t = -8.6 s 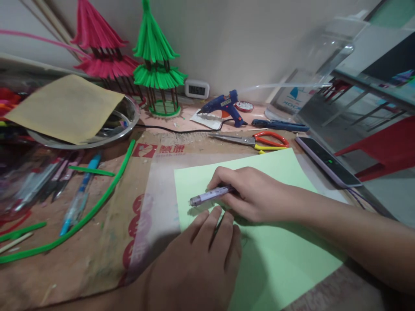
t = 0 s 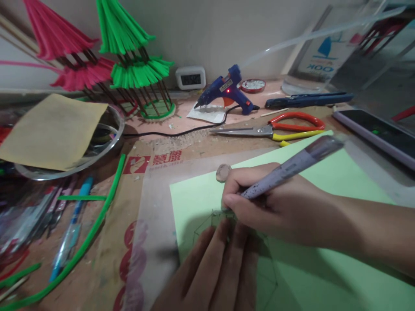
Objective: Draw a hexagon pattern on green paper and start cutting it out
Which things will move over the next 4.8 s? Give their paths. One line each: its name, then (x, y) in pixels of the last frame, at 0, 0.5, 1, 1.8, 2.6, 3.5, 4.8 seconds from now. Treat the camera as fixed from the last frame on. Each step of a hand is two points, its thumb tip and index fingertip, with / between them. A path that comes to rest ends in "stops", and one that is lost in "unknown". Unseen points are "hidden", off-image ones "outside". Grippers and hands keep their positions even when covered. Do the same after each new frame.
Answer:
purple mechanical pencil: (284, 172) (288, 168) (280, 168) (259, 132) (278, 168) (272, 181) (268, 156)
clear triangular ruler: (222, 219) (224, 219) (224, 218) hidden hidden (141, 200) hidden
left hand: (234, 286)/(259, 259) (242, 281)/(256, 256) (241, 280)/(254, 250) (219, 261)/(218, 209) (194, 235)/(198, 218) (195, 233)/(203, 219) (160, 200)/(155, 176)
right hand: (228, 201)/(241, 215) (239, 202)/(265, 210) (244, 207)/(265, 210) (227, 141)/(217, 143) (219, 190)/(218, 186) (225, 204)/(235, 207) (224, 175)/(238, 176)

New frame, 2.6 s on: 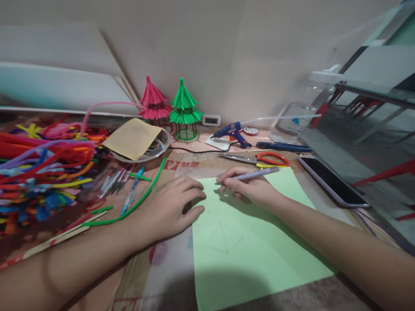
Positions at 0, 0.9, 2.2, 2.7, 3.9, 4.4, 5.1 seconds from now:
purple mechanical pencil: (250, 175) (246, 182) (247, 171) (245, 166) (250, 183) (221, 167) (221, 166)
blue and clear pen: (132, 192) (132, 192) (132, 192) (132, 192) (132, 192) (133, 190) (241, 177)
clear triangular ruler: hidden (175, 183) hidden (203, 227) (219, 226) (213, 218) (213, 218)
left hand: (201, 206)/(204, 200) (201, 207)/(207, 202) (181, 188)/(180, 174) (197, 221)/(192, 216) (212, 238)/(217, 231) (142, 186)/(138, 179) (221, 193)/(218, 201)
right hand: (220, 180)/(219, 182) (221, 192)/(226, 194) (223, 177)/(231, 179) (225, 171)/(233, 171) (225, 179)/(222, 173) (234, 169)/(231, 167) (224, 193)/(213, 184)

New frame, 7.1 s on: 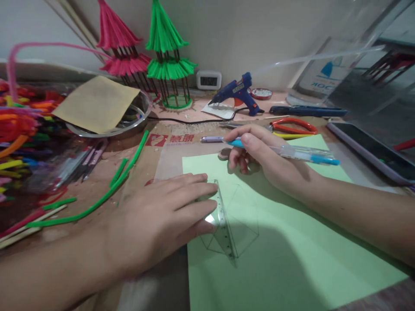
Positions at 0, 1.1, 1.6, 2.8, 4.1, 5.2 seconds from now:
blue and clear pen: (284, 151) (284, 153) (285, 152) (292, 159) (275, 155) (273, 155)
left hand: (212, 223)/(214, 208) (212, 225)/(203, 215) (210, 224)/(202, 216) (212, 222)/(203, 216) (213, 222)/(201, 217) (214, 225)/(201, 218)
right hand: (239, 129)/(230, 143) (233, 133)/(227, 143) (236, 134)/(228, 143) (226, 166)/(217, 170) (223, 178)/(233, 181) (224, 177)/(233, 180)

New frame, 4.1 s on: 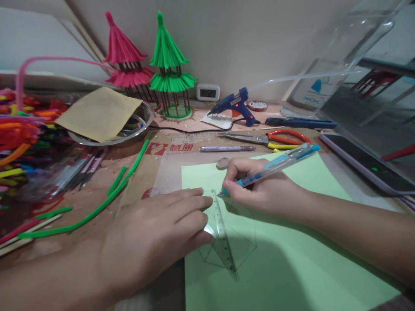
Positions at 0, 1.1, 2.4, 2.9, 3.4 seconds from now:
blue and clear pen: (271, 168) (268, 169) (274, 180) (265, 168) (265, 168)
right hand: (222, 188)/(232, 191) (223, 187)/(231, 190) (220, 186)/(229, 181) (221, 185)/(231, 188) (221, 185)/(232, 188)

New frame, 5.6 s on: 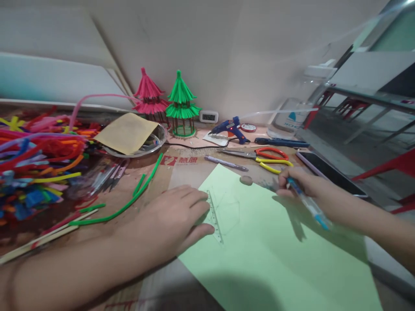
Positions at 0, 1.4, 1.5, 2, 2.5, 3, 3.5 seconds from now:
light green paper sheet: (276, 251) (263, 237) stops
left hand: (212, 229)/(205, 214) (213, 212)/(208, 208) (212, 211)/(208, 208) (206, 209)/(210, 202) (206, 211)/(206, 210) (208, 209)/(206, 210) (206, 210)/(208, 204)

